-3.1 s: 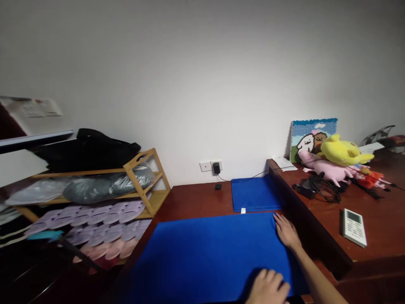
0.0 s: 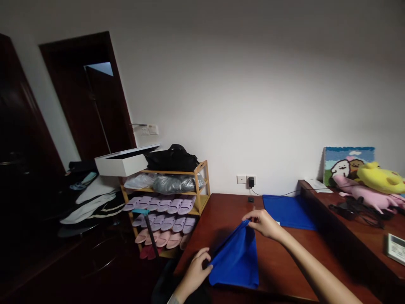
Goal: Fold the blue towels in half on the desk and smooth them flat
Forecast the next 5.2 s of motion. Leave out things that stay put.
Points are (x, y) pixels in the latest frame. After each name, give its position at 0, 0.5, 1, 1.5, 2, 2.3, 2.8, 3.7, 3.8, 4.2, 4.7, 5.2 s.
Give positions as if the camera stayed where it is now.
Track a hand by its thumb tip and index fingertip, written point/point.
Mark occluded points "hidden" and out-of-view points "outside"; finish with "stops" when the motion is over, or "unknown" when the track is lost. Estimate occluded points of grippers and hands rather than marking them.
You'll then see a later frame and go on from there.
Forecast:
blue towel with white tag: (239, 262) (267, 275) (311, 295) (285, 284) (273, 282) (268, 286) (268, 293) (260, 277) (260, 278) (265, 287) (267, 274) (267, 274)
left hand: (210, 265)/(211, 263) outside unknown
right hand: (248, 224)/(241, 222) (272, 233)/(267, 230) (316, 248)/(310, 240) (324, 249)/(318, 240) (323, 252)/(317, 245) (322, 258)/(318, 254) (323, 261)/(322, 258) (314, 253)/(306, 248) (315, 253)/(307, 247) (313, 249)/(307, 245) (313, 246)/(306, 241) (311, 247)/(303, 240)

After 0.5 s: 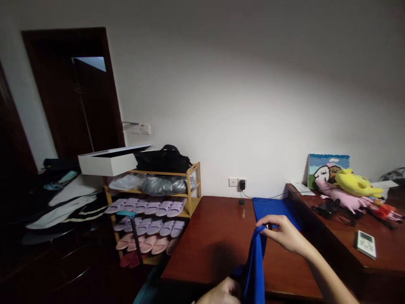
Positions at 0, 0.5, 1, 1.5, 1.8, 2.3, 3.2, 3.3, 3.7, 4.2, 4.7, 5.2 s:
blue towel with white tag: (255, 272) (293, 283) (272, 278) (261, 276) (257, 280) (256, 285) (250, 272) (250, 272) (255, 280) (258, 268) (260, 269) (260, 257)
right hand: (260, 230)/(256, 228) (298, 242)/(293, 236) (304, 242)/(300, 236) (304, 246)/(299, 240) (303, 251)/(299, 248) (303, 252)/(302, 251) (296, 247)/(290, 243) (296, 246)/(290, 242) (295, 243)/(290, 241) (296, 241)/(290, 237) (294, 242)/(287, 236) (300, 237)/(295, 239)

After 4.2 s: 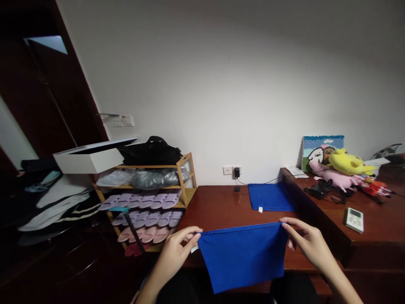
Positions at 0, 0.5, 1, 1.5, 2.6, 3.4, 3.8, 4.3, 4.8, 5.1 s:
blue towel with white tag: (244, 256) (246, 256) (246, 244) (257, 249) (241, 242) (227, 240) stops
left hand: (201, 234)/(202, 233) (206, 226)/(207, 224) (215, 223)/(211, 218) (219, 223)/(218, 223) (197, 220)/(201, 222) (223, 227)/(223, 219) (220, 225)/(216, 219) (222, 226)/(219, 217) (218, 230)/(214, 221) (218, 230)/(213, 221)
right hand: (283, 226)/(279, 222) (281, 227)/(276, 221) (287, 223)/(283, 224) (304, 223)/(294, 213) unknown

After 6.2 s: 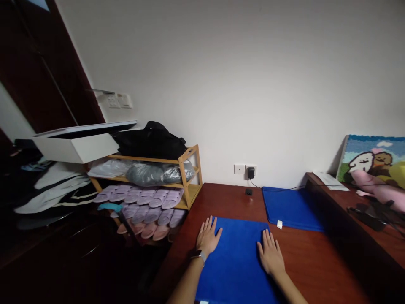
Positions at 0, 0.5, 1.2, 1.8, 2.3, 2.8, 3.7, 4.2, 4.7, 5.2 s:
left hand: (221, 228)/(216, 217) (241, 232)/(240, 219) (221, 246)/(216, 231) (242, 254)/(239, 237) (227, 268)/(224, 248) (213, 265)/(209, 246) (230, 248)/(227, 233) (229, 231)/(225, 220) (219, 227)/(215, 217) (251, 230)/(248, 220)
right hand: (259, 241)/(265, 230) (260, 243)/(265, 232) (261, 251)/(267, 238) (264, 277)/(268, 259) (266, 280)/(269, 262) (266, 270)/(270, 254) (261, 237)/(265, 227) stops

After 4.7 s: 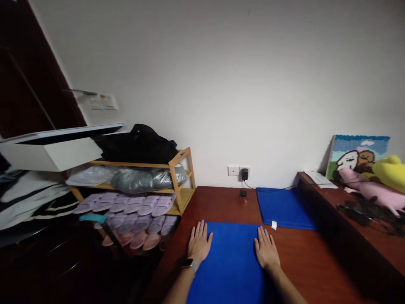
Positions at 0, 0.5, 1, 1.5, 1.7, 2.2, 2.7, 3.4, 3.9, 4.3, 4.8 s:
left hand: (213, 234)/(209, 223) (246, 234)/(243, 224) (211, 231)/(206, 221) (211, 230)/(207, 220) (229, 231)/(227, 220) (220, 234)/(216, 224) (212, 234)/(208, 224) (232, 240)/(228, 227) (214, 240)/(209, 228) (211, 238)/(206, 226) (237, 268)/(236, 247)

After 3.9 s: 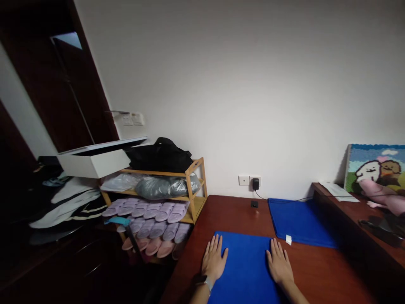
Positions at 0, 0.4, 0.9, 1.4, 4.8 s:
left hand: (227, 249)/(222, 235) (224, 246)/(219, 234) (250, 280)/(249, 258) (220, 275)/(215, 256) unknown
right hand: (267, 252)/(272, 242) (264, 262)/(266, 248) (266, 265)/(268, 250) (274, 290)/(275, 270) (278, 251)/(279, 240)

